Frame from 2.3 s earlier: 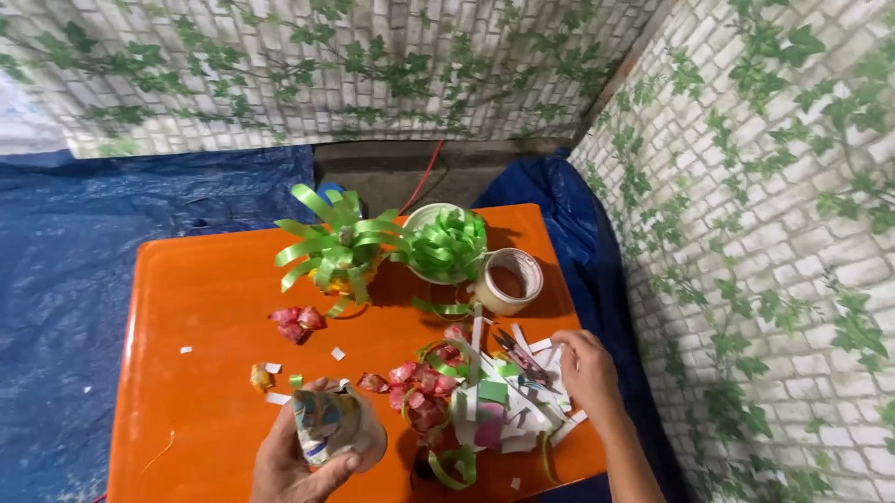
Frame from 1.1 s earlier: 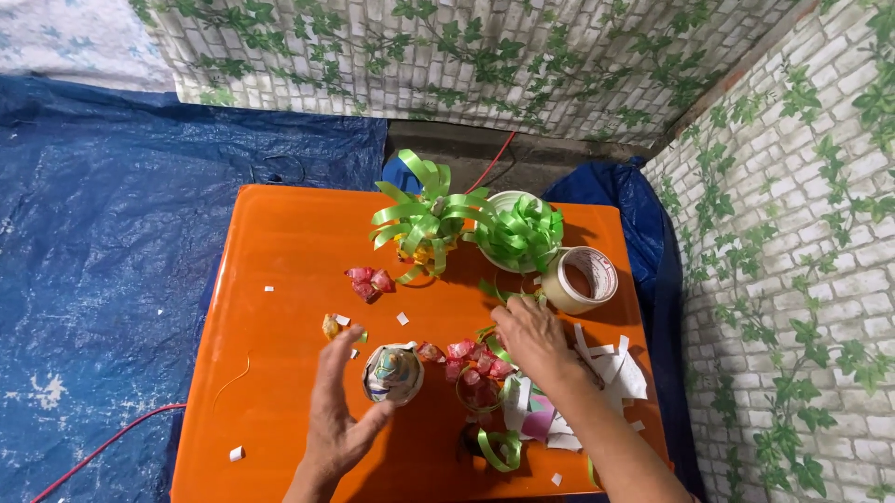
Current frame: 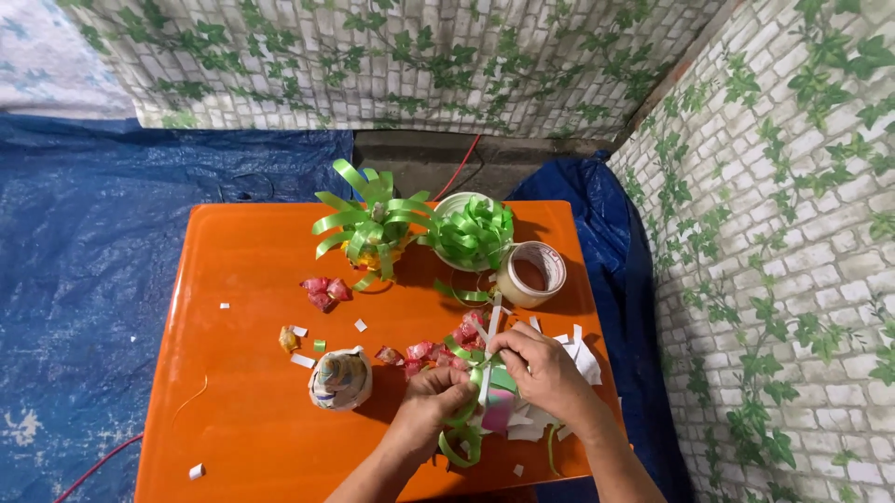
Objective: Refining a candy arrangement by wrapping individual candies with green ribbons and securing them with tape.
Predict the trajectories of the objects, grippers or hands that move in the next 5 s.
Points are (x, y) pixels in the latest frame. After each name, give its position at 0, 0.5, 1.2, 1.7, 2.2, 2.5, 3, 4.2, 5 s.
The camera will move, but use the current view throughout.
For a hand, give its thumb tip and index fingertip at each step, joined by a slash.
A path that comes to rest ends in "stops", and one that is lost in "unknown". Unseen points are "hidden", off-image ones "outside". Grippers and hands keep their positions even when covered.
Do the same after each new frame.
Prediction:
green ribbon strip: hidden hidden hidden hidden hidden (469, 346) (417, 410) (378, 410) (368, 410)
left hand: (476, 386)/(470, 397) (461, 410)/(465, 418) (437, 429)/(443, 418) (453, 423)/(458, 409) (453, 432)/(456, 418) (430, 415)/(433, 418) (324, 394)/(306, 357) (342, 395)/(334, 359) (348, 400)/(346, 370)
right hand: (502, 353)/(491, 354) (486, 334)/(482, 327) (522, 340)/(518, 333) (508, 325)/(507, 320) (478, 305)/(480, 313) (457, 363)/(446, 338) (392, 397)/(395, 398) (372, 383)/(364, 381) (344, 395)/(347, 368)

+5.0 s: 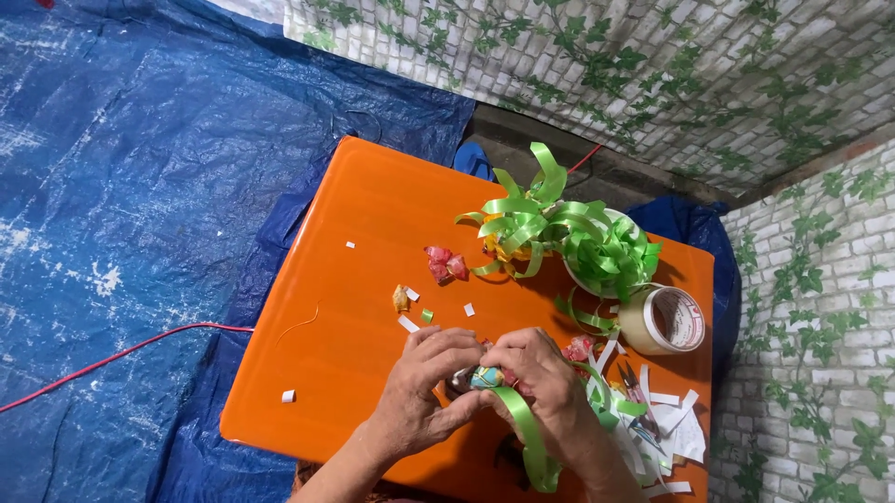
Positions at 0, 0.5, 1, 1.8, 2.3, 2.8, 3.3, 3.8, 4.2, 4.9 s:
paper-wrapped cone-shaped base: (477, 379) (481, 380) (472, 370) (458, 365) (471, 368) (464, 367) stops
green ribbon strip: (523, 422) (511, 430) (488, 409) (408, 373) (433, 388) (425, 367) (431, 361) (433, 360) (433, 360) (441, 364)
green ribbon strip: hidden hidden hidden hidden (569, 308) (621, 358) (601, 398) (561, 410) (500, 468) (507, 422)
left hand: (493, 400)/(488, 364) (493, 393)/(496, 369) (481, 384)/(499, 348) (460, 379)/(445, 338) (477, 396)/(471, 349) (469, 395)/(468, 343) (469, 389)/(464, 345) (515, 468)/(492, 420) (485, 433)/(494, 429) (468, 398)/(461, 335)
right hand: (482, 390)/(483, 360) (489, 378)/(493, 368) (477, 389)/(496, 343) (539, 369)/(545, 342) (578, 333)/(577, 318) (615, 378)/(614, 383) (567, 405)/(580, 428) (530, 430)/(528, 457) (515, 451)/(506, 442) (484, 391)/(479, 386)

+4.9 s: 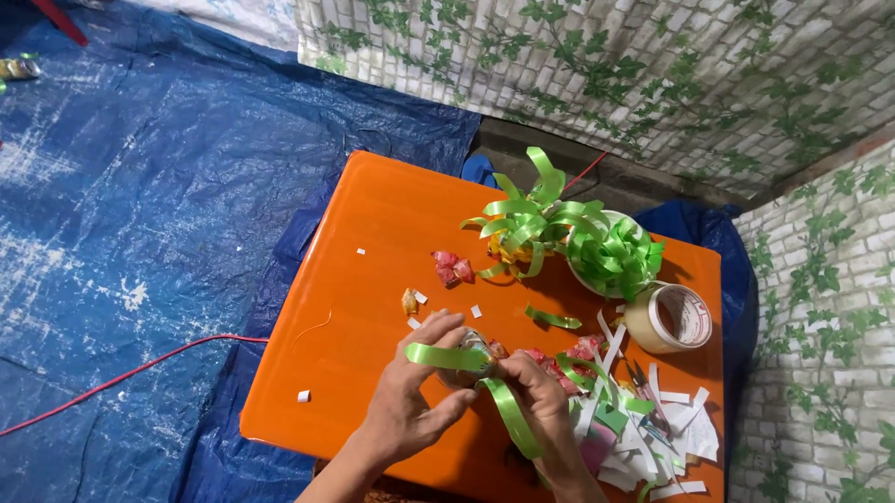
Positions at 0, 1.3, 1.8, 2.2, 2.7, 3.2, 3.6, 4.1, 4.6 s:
paper-wrapped cone-shaped base: (466, 359) (478, 366) (482, 371) (470, 373) (474, 362) (480, 355) (474, 359) stops
green ribbon strip: (446, 358) (446, 371) (445, 362) (456, 335) (462, 324) (462, 318) stops
green ribbon strip: (513, 416) (506, 418) (498, 420) (477, 424) (459, 411) (470, 405) (451, 405) (442, 403) (442, 403)
green ribbon strip: (552, 319) (552, 319) (552, 319) (552, 319) (552, 319) (552, 319) (563, 331) (542, 450) (522, 414)
left hand: (473, 390)/(465, 330) (482, 397)/(481, 352) (489, 389)/(488, 361) (481, 382)/(495, 367) (469, 384)/(481, 360) (470, 373)/(479, 349) (462, 372)/(477, 338) (472, 437)/(486, 449) (524, 404)/(535, 400)
right hand: (491, 387)/(485, 382) (482, 384)/(487, 383) (486, 380)/(491, 361) (481, 391)/(485, 368) (506, 389)/(499, 362) (584, 329)/(588, 312) (601, 333)/(588, 323) (582, 430)/(569, 430) (554, 420)/(557, 419)

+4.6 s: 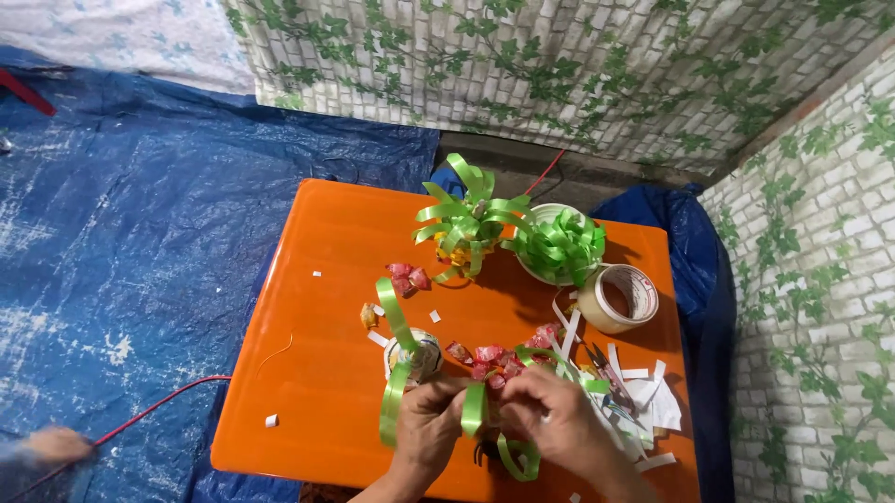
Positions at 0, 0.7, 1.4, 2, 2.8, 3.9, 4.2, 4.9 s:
paper-wrapped cone-shaped base: (414, 358) (412, 360) (412, 358) (415, 354) (456, 328) stops
green ribbon strip: (396, 314) (393, 317) (401, 315) (404, 309) (480, 283) stops
green ribbon strip: (392, 404) (392, 407) (388, 404) (379, 396) (412, 314) (409, 289) (421, 293) (418, 281)
green ribbon strip: (473, 407) (468, 392) (456, 387) (443, 394) (473, 360) (454, 360) (466, 343) (453, 344)
left hand: (471, 396)/(484, 392) (419, 396)/(392, 347) (424, 376)/(416, 340) (417, 374)/(420, 342) (452, 333)/(446, 354) (441, 343)/(450, 327) (449, 338)/(451, 329) (443, 321)/(436, 340)
right hand: (508, 409)/(509, 407) (443, 363)/(441, 366) (431, 350)/(430, 361) (414, 366)/(440, 355) (434, 353)/(436, 300) (442, 333)/(423, 294) (447, 324)/(435, 283) (467, 312)/(460, 303)

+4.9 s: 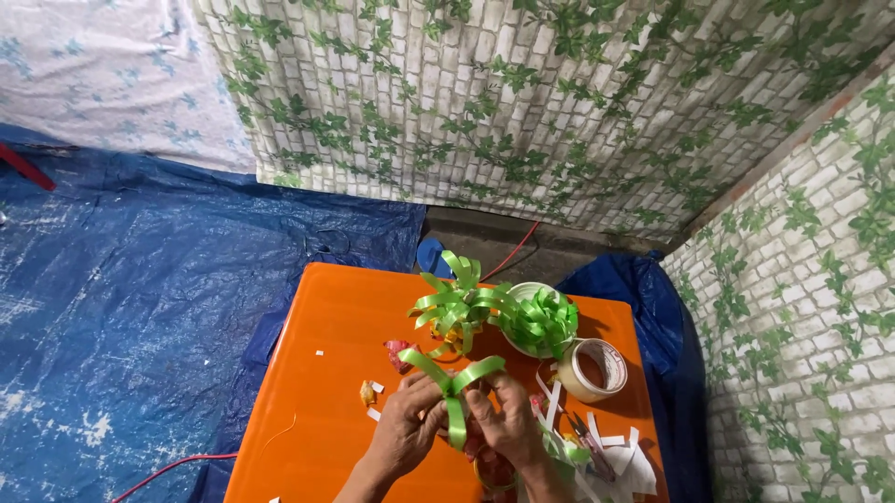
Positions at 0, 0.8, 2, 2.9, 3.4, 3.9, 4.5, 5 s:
paper-wrapped cone-shaped base: (453, 407) (454, 405) (447, 406) (448, 406) (447, 410) (440, 410) (435, 413) (435, 416)
green ribbon strip: (478, 369) (489, 381) (482, 367) (478, 368) (475, 369) (475, 384) (474, 403) (482, 419)
green ribbon strip: (424, 365) (434, 362) (429, 365) (430, 361) (425, 363) (428, 366) (429, 365) (445, 368)
green ribbon strip: (456, 422) (449, 426) (465, 423) (443, 427) (446, 431) (434, 435) (409, 422) (416, 425)
left hand: (448, 402)/(440, 418) (445, 407)/(467, 385) (436, 384)/(439, 404) (445, 403)/(446, 400) (454, 406)/(457, 367) (471, 433)/(454, 379) (463, 398)/(474, 404) (455, 425)/(449, 399)
right hand: (469, 393)/(461, 383) (462, 411)/(450, 395) (440, 410)/(441, 409) (447, 412)/(455, 411) (441, 418)/(428, 397) (440, 411)/(439, 378) (432, 432)/(436, 402) (431, 442)/(440, 403)

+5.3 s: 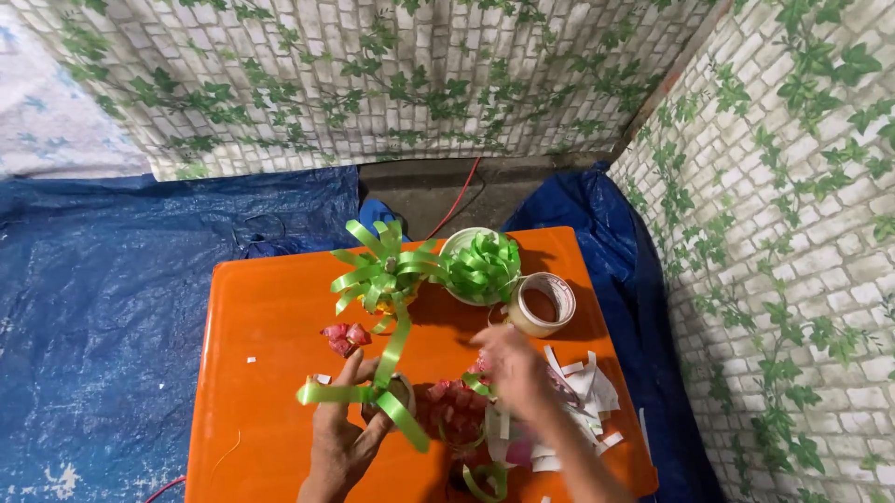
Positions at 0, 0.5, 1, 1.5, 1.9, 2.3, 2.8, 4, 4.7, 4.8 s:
curled green ribbon strip: hidden (484, 378) (482, 425) (484, 397) (514, 405) (523, 391) (534, 399) (511, 377) (537, 420) (536, 422)
left hand: (394, 403)/(363, 355) (368, 420)/(345, 392) (483, 429)/(489, 450) (479, 404)/(494, 423) (482, 398)/(482, 419) (502, 398)/(502, 425) (523, 425)/(525, 425) (475, 388)/(484, 376) (515, 440)/(506, 387) (511, 424)/(514, 401)
right hand: (495, 356)/(480, 342) (512, 367)/(503, 366) (502, 402)/(478, 370) (493, 403)/(478, 402) (512, 399)/(509, 404) (517, 398)/(510, 388) (521, 395)/(520, 388) (524, 401)/(514, 396) (563, 418)/(544, 420) (558, 420)/(534, 423)

